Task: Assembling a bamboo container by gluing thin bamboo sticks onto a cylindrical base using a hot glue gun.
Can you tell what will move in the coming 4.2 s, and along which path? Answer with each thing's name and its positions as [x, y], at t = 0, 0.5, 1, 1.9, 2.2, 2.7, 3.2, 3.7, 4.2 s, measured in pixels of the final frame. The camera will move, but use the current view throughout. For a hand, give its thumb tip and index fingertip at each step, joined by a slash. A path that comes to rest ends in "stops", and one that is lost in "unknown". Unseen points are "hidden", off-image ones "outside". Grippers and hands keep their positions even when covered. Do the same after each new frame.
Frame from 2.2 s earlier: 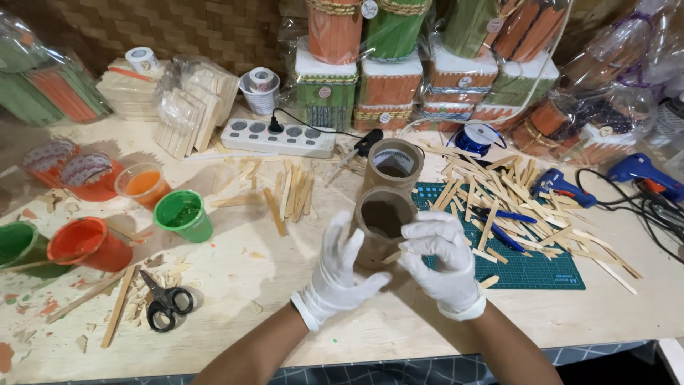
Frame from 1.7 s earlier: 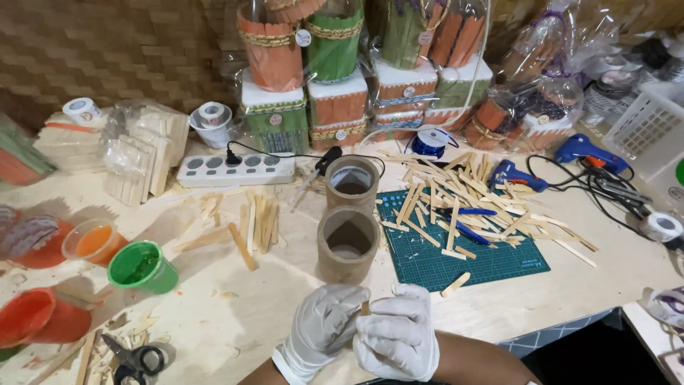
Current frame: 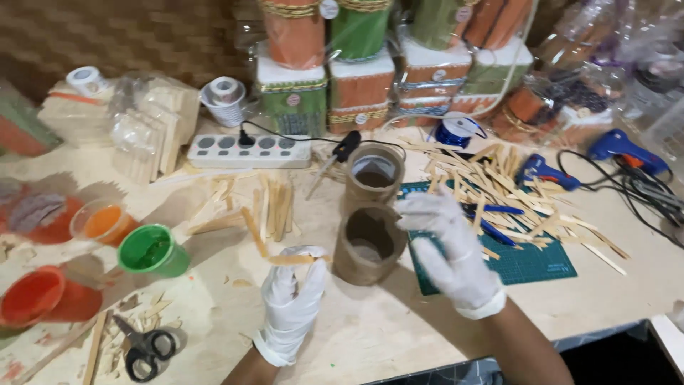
black hot glue gun: [346, 147] [346, 147] [353, 130] [383, 158] [394, 210] [398, 228] [400, 228] [398, 232] [397, 240]
thin pointed bamboo stick: [297, 259] [280, 252] [287, 257] [296, 239] [328, 251] [341, 253] [340, 253] [336, 252] [328, 250]
left hand: [322, 265]/[313, 255] [298, 255]/[296, 247] [305, 261]/[299, 252] [309, 257]/[316, 242] [334, 267]/[345, 259] [345, 277]/[354, 256] [342, 276]/[353, 260] [339, 273]/[350, 255] [334, 268]/[338, 275]
right hand: [407, 237]/[401, 225] [405, 140]/[396, 139] [365, 141]/[361, 133] [396, 206]/[361, 186] [408, 225]/[374, 226] [414, 240]/[397, 242] [416, 240]/[401, 230] [412, 244]/[399, 239] [412, 254]/[401, 247]

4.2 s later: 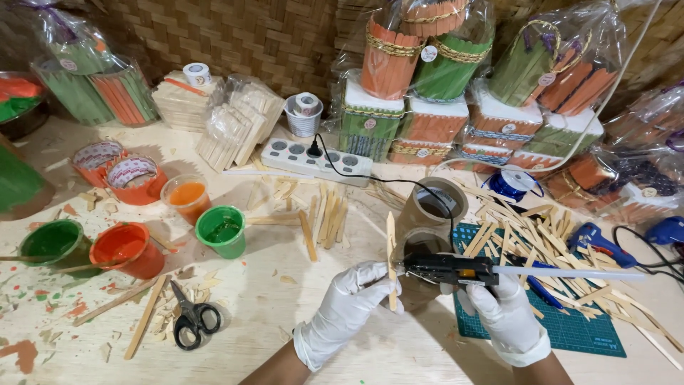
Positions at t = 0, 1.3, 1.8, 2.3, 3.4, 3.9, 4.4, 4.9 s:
black hot glue gun: [453, 271] [447, 198] stops
thin pointed bamboo stick: [392, 262] [390, 256] [406, 268] [433, 298] [423, 296] stops
left hand: [395, 281]/[398, 288] [393, 276]/[402, 267] [400, 295]/[405, 281] [411, 311]/[416, 283] [405, 314]/[399, 307] [407, 309]/[406, 306] stops
right hand: [469, 286]/[458, 278] [477, 191]/[480, 206] [482, 255]/[479, 239] [463, 298]/[457, 276] [445, 290]/[436, 283] stops

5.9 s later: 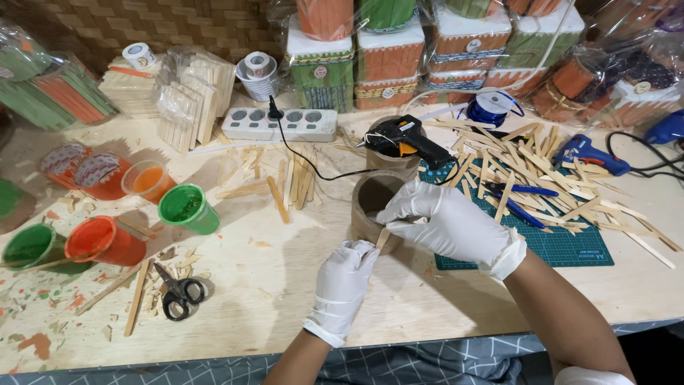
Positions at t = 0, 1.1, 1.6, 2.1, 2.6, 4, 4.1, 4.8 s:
thin orange-tan bamboo stick: [278, 199] [278, 199] [278, 199] [278, 199] [278, 199] [275, 189] [277, 188] [330, 172]
left hand: [375, 250]/[371, 254] [369, 262]/[346, 240] [401, 250]/[371, 201] [398, 249]/[370, 203] [411, 251]/[374, 205] [280, 213]/[277, 214] [275, 215]/[276, 216] [326, 207]/[325, 195]
right hand: [392, 232]/[382, 221] [382, 240]/[384, 215] [379, 243]/[379, 212] [383, 238]/[387, 225] [392, 239]/[394, 221] [458, 204]/[463, 181] [460, 189]/[467, 169] [393, 147]/[423, 125]

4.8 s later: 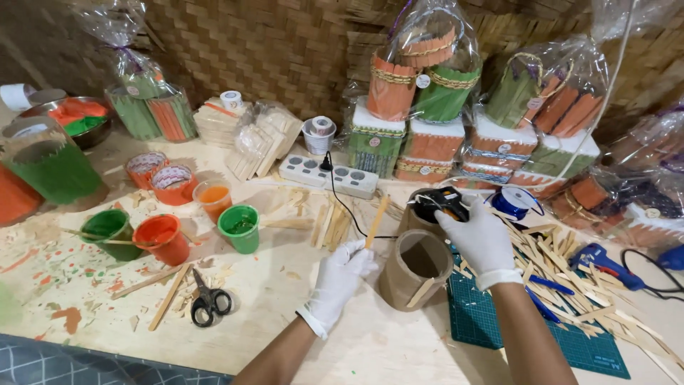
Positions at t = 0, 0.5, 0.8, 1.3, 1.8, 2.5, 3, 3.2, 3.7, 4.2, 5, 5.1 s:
black hot glue gun: [440, 204] [436, 230] [430, 234] [429, 233] [432, 232] [447, 222] [442, 210] stops
thin orange-tan bamboo stick: [376, 222] [385, 228] [389, 232] [387, 232] [389, 233] [389, 234] [392, 235] [399, 244] [442, 308] [508, 301] [443, 292] [439, 293]
left hand: [366, 252]/[365, 241] [379, 263]/[379, 250] [380, 268]/[384, 256] [378, 269]/[382, 257] [379, 269]/[383, 258] [382, 271]/[386, 259] [378, 270]/[384, 261] [377, 277]/[391, 275] [405, 329]/[419, 335] [402, 320]/[406, 298] [419, 320]/[380, 268] [423, 318]/[383, 262]
right hand: [437, 211]/[462, 201] [437, 245]/[463, 209] [433, 249]/[454, 216] [433, 247]/[451, 215] [440, 246]/[455, 214] [453, 231]/[477, 211] [439, 221]/[466, 201] [457, 226]/[480, 195] [469, 292]/[464, 271] [516, 296]/[522, 286] [442, 283]/[452, 279] [444, 284]/[453, 280]

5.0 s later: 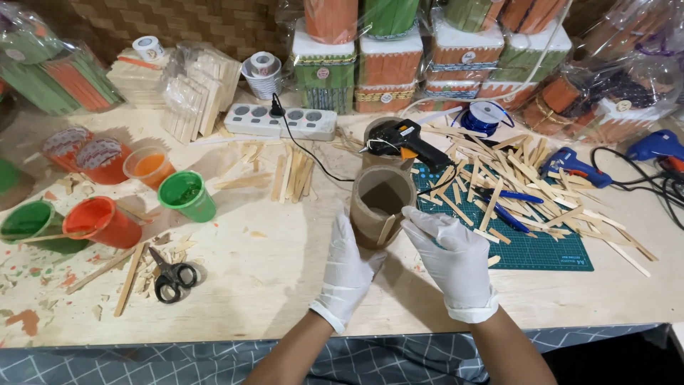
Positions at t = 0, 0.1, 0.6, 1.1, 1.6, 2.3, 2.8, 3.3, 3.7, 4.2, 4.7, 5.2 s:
left hand: [389, 257]/[342, 212] [393, 254]/[344, 205] [392, 250]/[344, 202] [390, 248]/[345, 204] [391, 250]/[345, 199] [389, 249]/[343, 201] [390, 249]/[342, 199] [388, 248]/[342, 201] [392, 247]/[343, 202] stops
right hand: [399, 219]/[409, 213] [402, 219]/[410, 215] [398, 220]/[406, 216] [397, 220]/[403, 213] [395, 216]/[401, 207] [397, 217]/[406, 210] [396, 217]/[404, 210] [396, 215]/[404, 209] [401, 207]/[405, 195] [396, 225]/[388, 207] [393, 228]/[387, 217] [388, 235]/[388, 214]

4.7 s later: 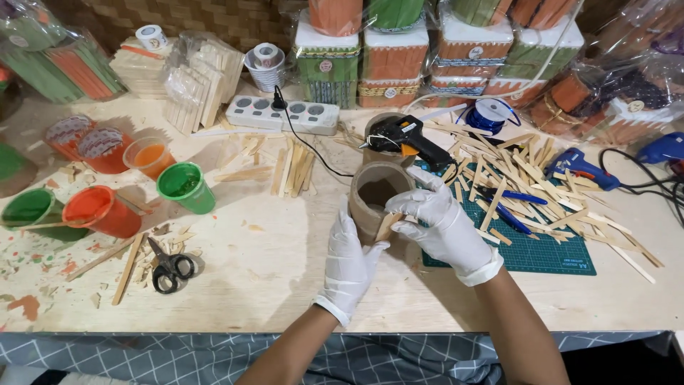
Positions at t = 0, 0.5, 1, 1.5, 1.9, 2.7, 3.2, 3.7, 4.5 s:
black hot glue gun: [404, 136] [404, 136] [404, 136] [404, 136] [404, 136] [397, 136] [398, 125] [378, 144] [374, 146]
thin pointed bamboo stick: [384, 227] [383, 226] [364, 229] [361, 236] [358, 235] hidden hidden hidden hidden
thin orange-tan bamboo stick: [390, 227] [389, 226] [372, 230] [370, 236] [367, 235] hidden hidden hidden hidden
thin pale bamboo stick: hidden hidden hidden hidden hidden hidden [314, 163] [323, 176] [320, 174]
left hand: [394, 243]/[345, 205] [395, 242]/[346, 202] [394, 242]/[347, 192] [299, 218]/[288, 210] [291, 178]/[281, 173] [282, 170]/[279, 171] [305, 176]/[308, 169] [318, 186]/[332, 186] [317, 184]/[330, 182]
right hand: [392, 227]/[386, 215] [387, 233]/[387, 212] [368, 242]/[390, 187] [358, 251]/[391, 195] [365, 249]/[397, 189] [378, 155]/[418, 125] [392, 148]/[421, 107] [377, 164]/[393, 120] [381, 166]/[391, 127]

